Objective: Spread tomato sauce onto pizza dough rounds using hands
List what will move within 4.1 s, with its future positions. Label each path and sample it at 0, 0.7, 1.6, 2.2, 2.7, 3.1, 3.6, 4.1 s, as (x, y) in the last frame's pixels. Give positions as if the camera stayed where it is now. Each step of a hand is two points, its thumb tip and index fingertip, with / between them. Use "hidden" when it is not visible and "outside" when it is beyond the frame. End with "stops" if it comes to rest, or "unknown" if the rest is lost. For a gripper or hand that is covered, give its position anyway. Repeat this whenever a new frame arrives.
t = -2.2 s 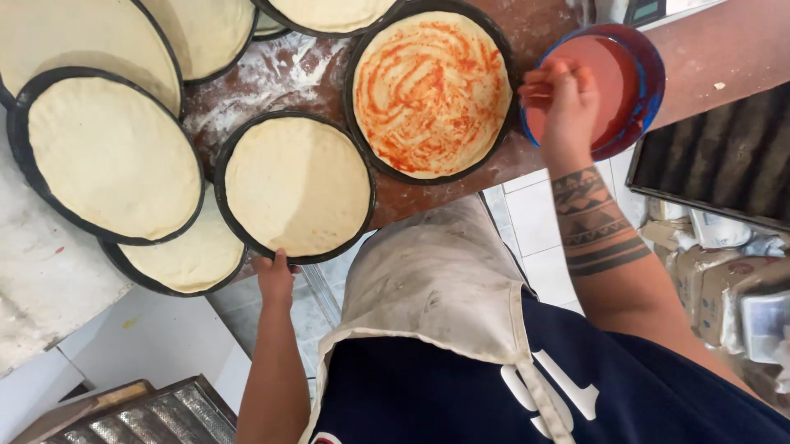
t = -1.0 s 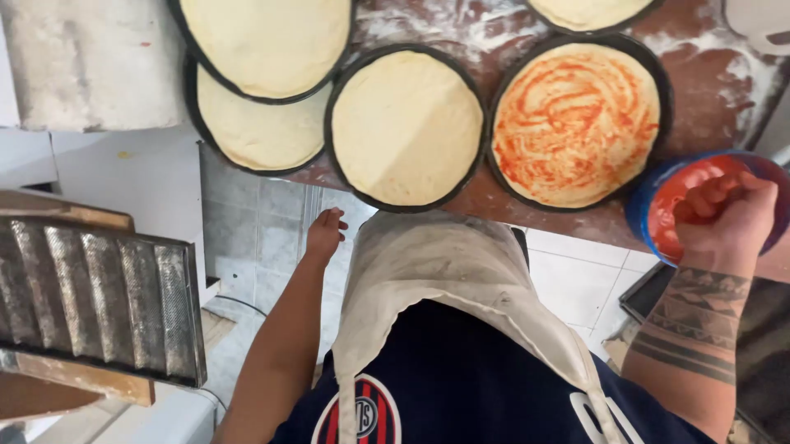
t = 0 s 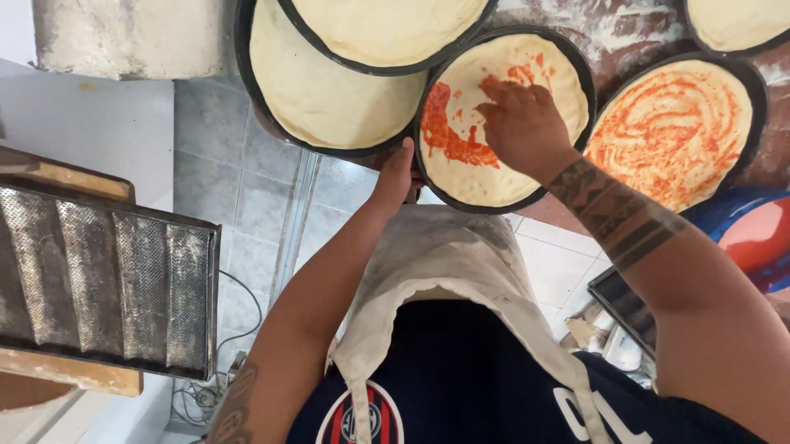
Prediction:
round black pan with pizza dough: (504, 120) (501, 117) (501, 120) (502, 121) (502, 120) (501, 121) (503, 126) (498, 147)
left hand: (410, 136)/(423, 151) (410, 127)/(421, 146) (406, 138)/(423, 148) (416, 129)/(426, 158) (414, 128)/(430, 156) (414, 131)/(428, 156) (431, 154)/(428, 138) (436, 202)/(424, 167)
right hand: (488, 121)/(488, 109) (492, 188)/(469, 171) (458, 113)/(483, 60) (452, 144)/(496, 104) (448, 124)/(492, 81) (466, 175)/(488, 158) (535, 148)/(544, 130) (580, 152)/(595, 118)

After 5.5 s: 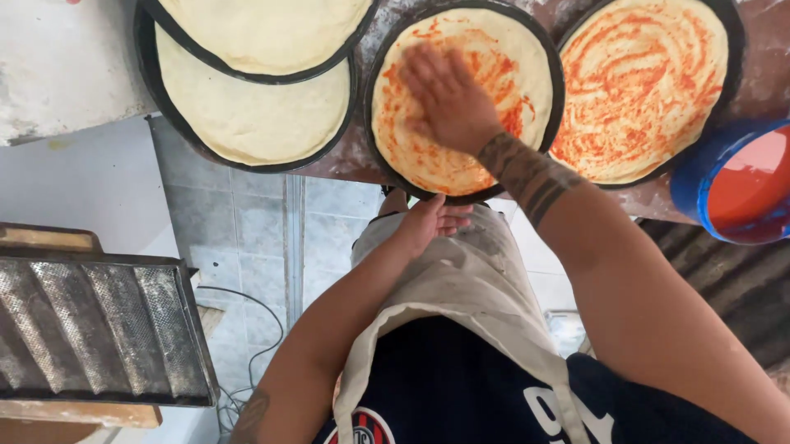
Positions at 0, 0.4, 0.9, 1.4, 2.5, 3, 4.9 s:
round black pan with pizza dough: (464, 101) (463, 101) (462, 96) (461, 97) (463, 99) (459, 99) outside
left hand: (442, 192)/(466, 204) (428, 187)/(436, 194) (415, 177)/(430, 196) (416, 178)/(429, 203) (399, 164)/(401, 180) (400, 183)/(400, 171) (57, 380)/(68, 370)
right hand: (407, 124)/(410, 66) (403, 103)/(426, 49) (441, 110)/(490, 72) (439, 151)/(499, 127) (426, 204)/(448, 166) (492, 104)/(507, 110) unknown

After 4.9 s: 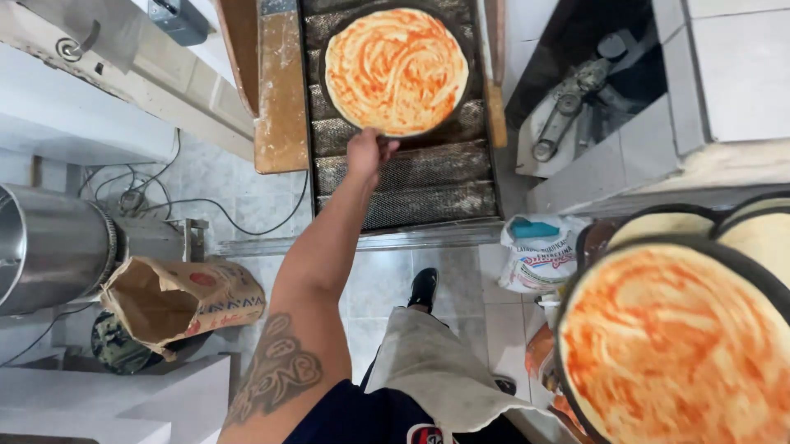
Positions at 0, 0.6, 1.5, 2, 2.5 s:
round black pan with pizza dough: (396, 72) (372, 40) (376, 25) (376, 25) hidden
round black pan with sauced pizza dough: hidden (376, 174) (393, 159) (393, 159) hidden
left hand: (375, 133)/(378, 138) (346, 91)/(345, 103) (353, 349)/(364, 342) unknown

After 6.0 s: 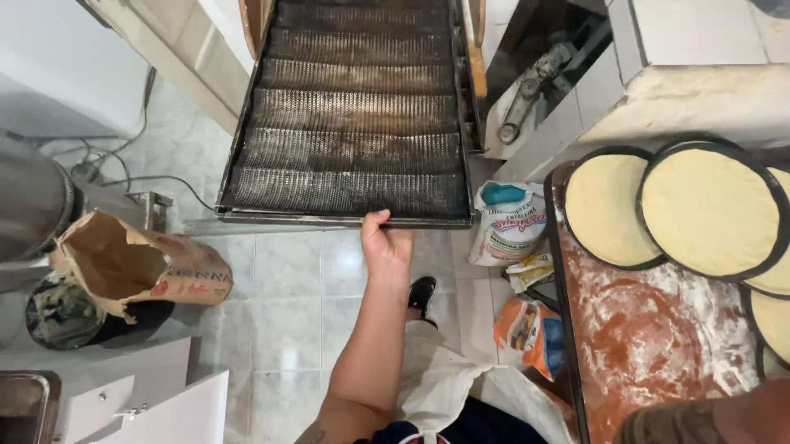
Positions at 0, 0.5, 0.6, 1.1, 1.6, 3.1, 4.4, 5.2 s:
round black pan with pizza dough: (710, 210) (710, 210) (710, 210) (710, 210) (707, 219) outside stops
round black pan with pizza dough: outside outside outside outside outside outside (613, 312) (637, 327)
dark perforated baguette tray: (349, 111) (376, 69) (379, 70) (394, 69) stops
left hand: (393, 212)/(381, 192) (416, 160)/(407, 148) (418, 155)/(412, 147) (479, 218)/(475, 223) (627, 215)/(628, 221) (775, 409)/(759, 408) (557, 286)/(552, 278) (579, 293)/(569, 293)

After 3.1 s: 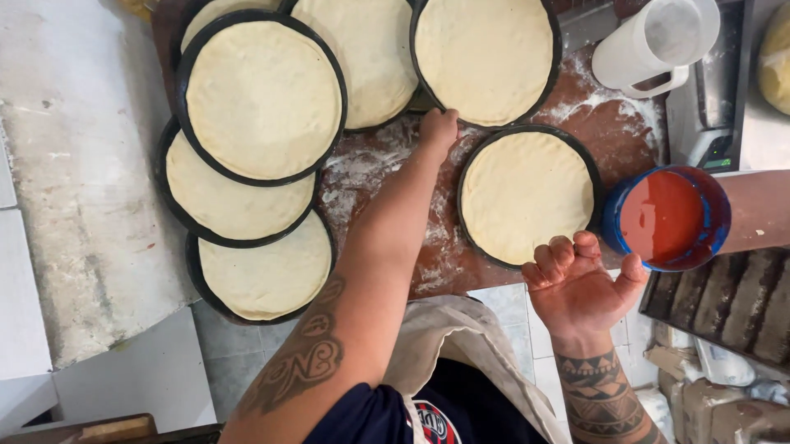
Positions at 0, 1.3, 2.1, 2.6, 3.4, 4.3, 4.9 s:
round black pan with pizza dough: (484, 52) (374, 236) (384, 231) (374, 235) (366, 232) stops
left hand: (453, 110)/(454, 123) (351, 301)/(344, 298) (354, 290)/(357, 289) (309, 273)/(327, 266) (307, 283)/(332, 274) (306, 283)/(317, 272) (305, 283)/(327, 270)
right hand: (632, 260)/(586, 245) (641, 202)/(639, 209) (463, 179)/(463, 190) (374, 232)/(387, 232) (373, 277)/(337, 248) (403, 314)/(357, 299) (326, 236)/(334, 193)

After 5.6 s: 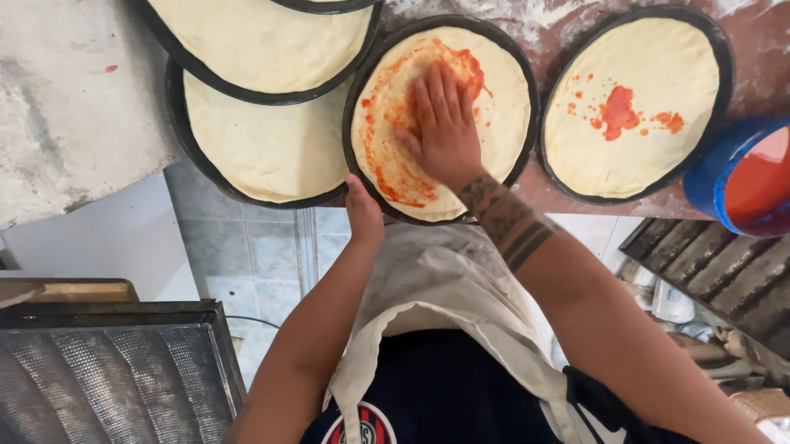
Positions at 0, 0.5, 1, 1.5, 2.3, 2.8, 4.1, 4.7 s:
round black pan with pizza dough: (441, 122) (442, 124) (453, 123) (445, 122) (450, 128) (438, 126) (425, 129) (444, 127)
left hand: (347, 175)/(363, 168) (348, 177)/(366, 165) (361, 162)/(378, 168) (352, 169)/(368, 163) (436, 226)/(448, 216) (436, 230)/(439, 231) (429, 224)/(444, 223) (443, 223)/(451, 226)
right hand: (397, 130)/(419, 79) (399, 118)/(424, 63) (439, 178)/(448, 167) (445, 213)/(448, 164) (457, 195)/(472, 147) (434, 126)/(459, 70) (463, 161)/(502, 128) (461, 153)/(505, 115)

